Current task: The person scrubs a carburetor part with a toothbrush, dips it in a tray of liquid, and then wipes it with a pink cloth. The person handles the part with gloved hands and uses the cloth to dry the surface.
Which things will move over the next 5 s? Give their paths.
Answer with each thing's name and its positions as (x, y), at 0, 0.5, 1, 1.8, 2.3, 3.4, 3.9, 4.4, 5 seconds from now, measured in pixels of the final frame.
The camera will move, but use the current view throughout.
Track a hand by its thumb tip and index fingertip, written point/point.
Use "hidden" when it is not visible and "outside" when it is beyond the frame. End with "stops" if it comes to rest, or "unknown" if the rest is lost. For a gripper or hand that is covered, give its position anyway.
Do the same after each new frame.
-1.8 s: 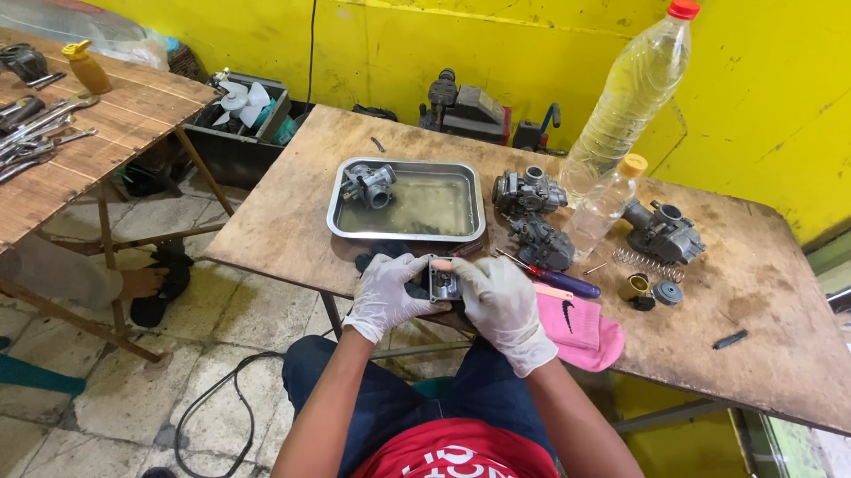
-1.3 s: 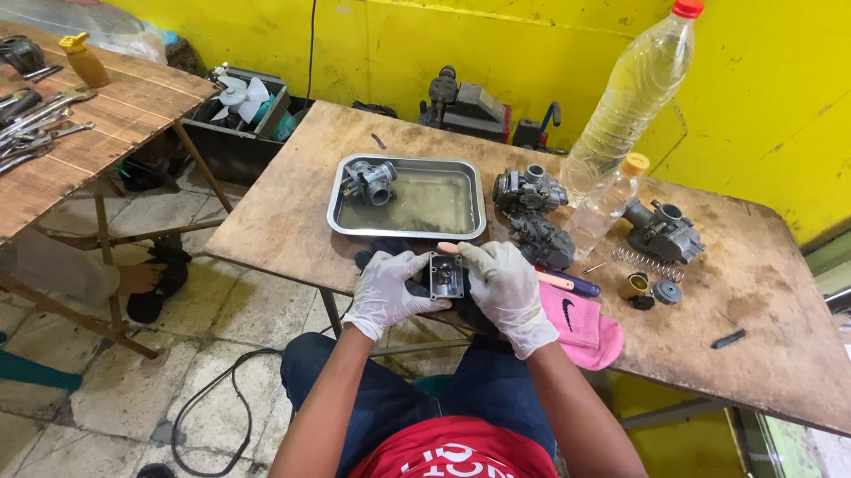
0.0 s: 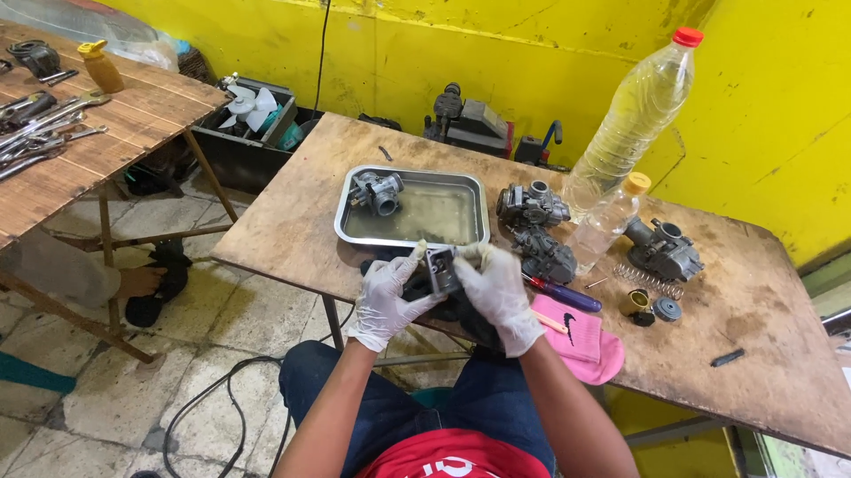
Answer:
small gray metal carburetor bowl: (443, 272) (441, 209) (441, 212) (440, 219) (441, 215) (441, 218) (448, 213) stops
right hand: (453, 263)/(451, 258) (455, 197)/(452, 200) (448, 212)/(453, 210) (439, 223)/(433, 211) (429, 224)/(431, 210) (442, 231)/(441, 210) (459, 228)/(449, 206) (454, 225)/(447, 200) (450, 211)/(451, 200)

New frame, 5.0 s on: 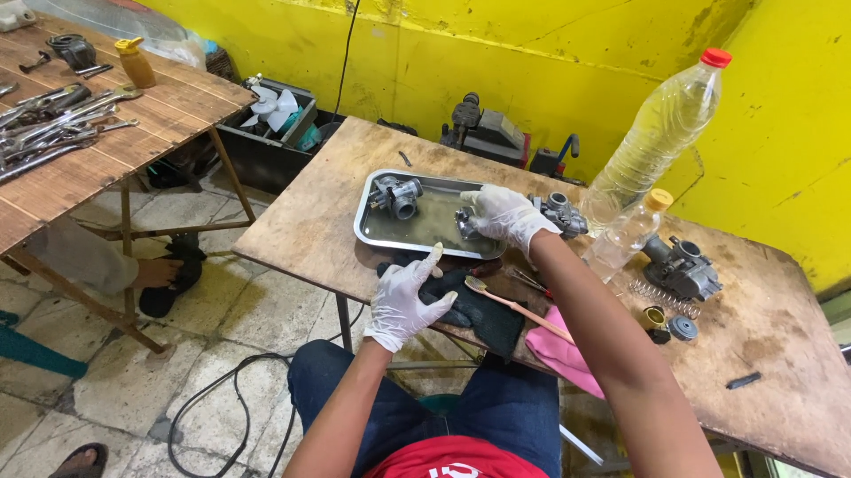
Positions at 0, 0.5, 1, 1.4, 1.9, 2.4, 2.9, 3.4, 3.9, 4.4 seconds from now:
small gray metal carburetor bowl: (468, 222) (468, 226) (473, 229) (470, 228) (471, 226) (479, 221) (473, 226) (474, 226) (470, 210) (446, 198)
left hand: (451, 297)/(443, 246) (452, 297)/(443, 248) (451, 297)/(443, 248) (450, 298)/(442, 248) (451, 296)/(443, 248) (453, 295)/(441, 247) (451, 256)/(419, 217) (474, 259)/(427, 214) (487, 215)/(482, 198) (457, 202)/(452, 194)
right hand: (468, 219)/(469, 208) (470, 223)/(475, 214) (472, 225)/(463, 214) (473, 227)/(472, 211) (476, 229)/(484, 217) (481, 216)/(484, 203) (478, 217)/(480, 204) (483, 213)/(487, 203) (479, 205)/(482, 195) (512, 321)/(523, 312)

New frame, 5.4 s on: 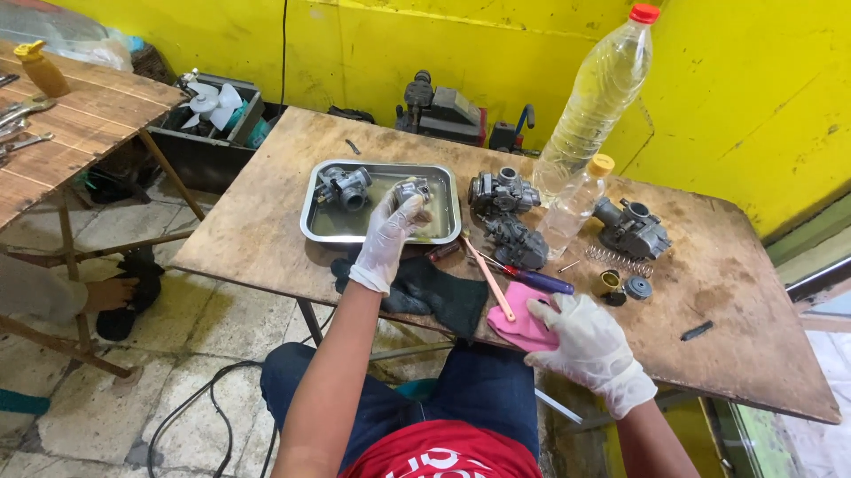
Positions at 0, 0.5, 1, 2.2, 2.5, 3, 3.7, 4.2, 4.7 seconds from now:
small gray metal carburetor bowl: (412, 194) (409, 195) (411, 199) (429, 226) (437, 233) (450, 240) (435, 251) (443, 262) (435, 259)
pink cloth with black logo: (524, 319) (549, 301) (583, 333) (445, 226) (451, 230) (468, 234) (457, 247) (468, 257) (460, 263)
left hand: (422, 194)/(420, 187) (400, 191)/(415, 189) (397, 190)/(422, 194) (448, 230)/(446, 210) (451, 227)/(459, 207) (475, 259)/(454, 211) (452, 284)/(439, 210) (442, 310)/(439, 227) (448, 313)/(435, 230)
right hand: (533, 358)/(531, 303) (564, 315)/(557, 301) (580, 315)/(574, 326) (441, 206)/(420, 213) (450, 214)/(433, 211) (457, 209)/(455, 190) (449, 228)/(453, 191) (441, 234)/(437, 200) (451, 245)/(451, 221)

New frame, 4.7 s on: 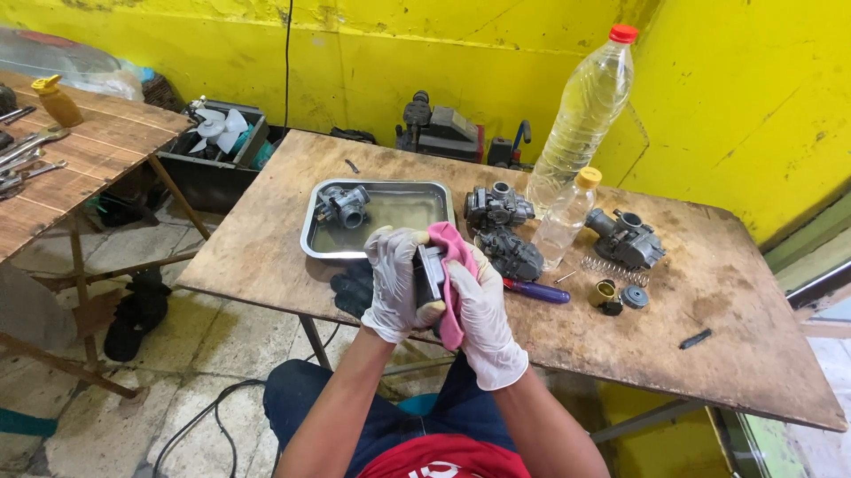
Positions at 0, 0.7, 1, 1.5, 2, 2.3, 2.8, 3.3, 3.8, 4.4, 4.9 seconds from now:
small gray metal carburetor bowl: (429, 272) (437, 281) (435, 283) (440, 283) (433, 280) (442, 292) (446, 301) (447, 298) (437, 294) (452, 305) (419, 269)
pink cloth with black logo: (453, 275) (449, 305) (449, 334) (453, 333) (450, 284) (461, 294) (466, 300) (472, 303) (458, 287) (470, 334) (451, 306)
left hand: (443, 325)/(430, 244) (459, 324)/(435, 244) (462, 310)/(435, 245) (456, 320)/(437, 244) (457, 309)/(433, 235) (466, 331)/(444, 250) (469, 341)/(449, 255) (469, 337)/(453, 255) (451, 338)/(433, 248) (468, 317)/(473, 267) (398, 251)/(438, 262)
right hand: (446, 258)/(445, 235) (442, 254)/(435, 240) (434, 263)/(434, 280) (448, 258)/(438, 271) (456, 275)/(459, 231) (444, 244)/(442, 257) (443, 258)/(436, 257) (464, 249)/(467, 239) (445, 269)/(441, 257) (454, 257)/(444, 275) (464, 252)/(458, 261)

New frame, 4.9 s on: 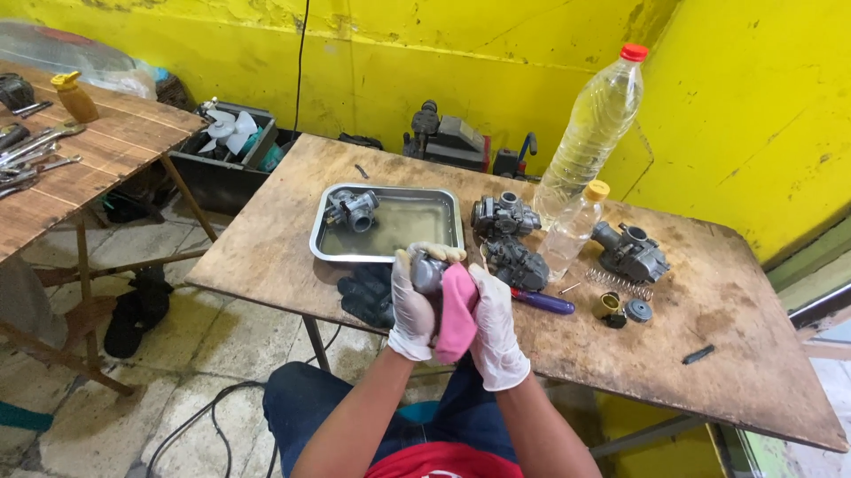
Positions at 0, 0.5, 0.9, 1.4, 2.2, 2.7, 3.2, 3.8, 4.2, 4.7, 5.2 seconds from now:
small gray metal carburetor bowl: (428, 274) (421, 264) (423, 266) (425, 269) (429, 274) (442, 287) (443, 297) (443, 311) (446, 323) (451, 326) (453, 314)
pink cloth with black logo: (456, 312) (450, 303) (486, 286) (452, 256) (447, 280) (461, 306) (467, 300) (484, 303) (471, 312) (471, 306) (482, 292)
left hand: (408, 256)/(447, 268) (387, 245)/(440, 259) (378, 233)/(422, 250) (434, 243)/(428, 226) (400, 260)/(438, 252) (427, 276)/(447, 254) (460, 349)/(479, 272) (417, 339)/(456, 278) (461, 363)/(467, 273) (463, 372)/(455, 270) (479, 343)/(464, 254)
right hand: (471, 260)/(465, 269) (457, 281)/(453, 284) (513, 272)/(502, 269) (439, 260)/(446, 237) (437, 287)/(449, 237) (420, 312)/(444, 285) (446, 313)/(466, 268) (493, 281)/(493, 256) (463, 305)/(467, 263) (458, 305)/(454, 271) (458, 288)/(464, 281)

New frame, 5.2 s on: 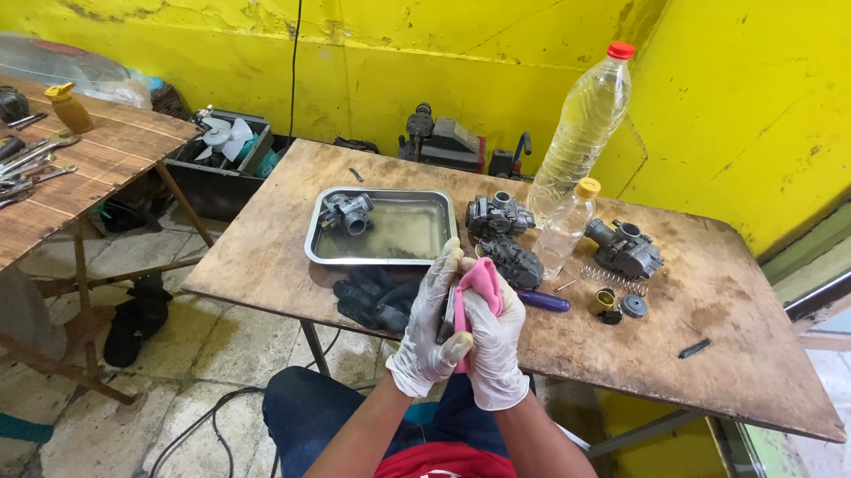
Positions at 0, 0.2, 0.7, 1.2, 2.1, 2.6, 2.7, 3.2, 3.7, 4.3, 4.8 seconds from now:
small gray metal carburetor bowl: (447, 313) (454, 302) (439, 300) (438, 301) (433, 291) (438, 290) (439, 289) (444, 288) (447, 285) (431, 279) (427, 276)
pink cloth with black logo: (476, 291) (483, 290) (472, 289) (470, 284) (458, 281) (447, 292) (448, 294) (462, 287) (468, 298) (470, 301) (445, 308)
left hand: (473, 342)/(458, 254) (481, 339)/(462, 248) (461, 297)/(468, 274) (457, 288)/(457, 275) (443, 287)/(449, 270) (418, 257)/(454, 244) (420, 263)/(445, 250) (426, 264)/(447, 247) (410, 253)/(451, 242) (384, 253)/(447, 242) (402, 251)/(448, 247)
right hand: (453, 287)/(459, 280) (466, 279)/(468, 279) (454, 292)/(495, 247) (459, 288)/(482, 255) (446, 284)/(449, 261) (438, 285)/(431, 272) (438, 276)/(431, 270) (465, 260)/(452, 242) (490, 270)/(478, 264) (482, 275)/(485, 265) (435, 288)/(431, 302)

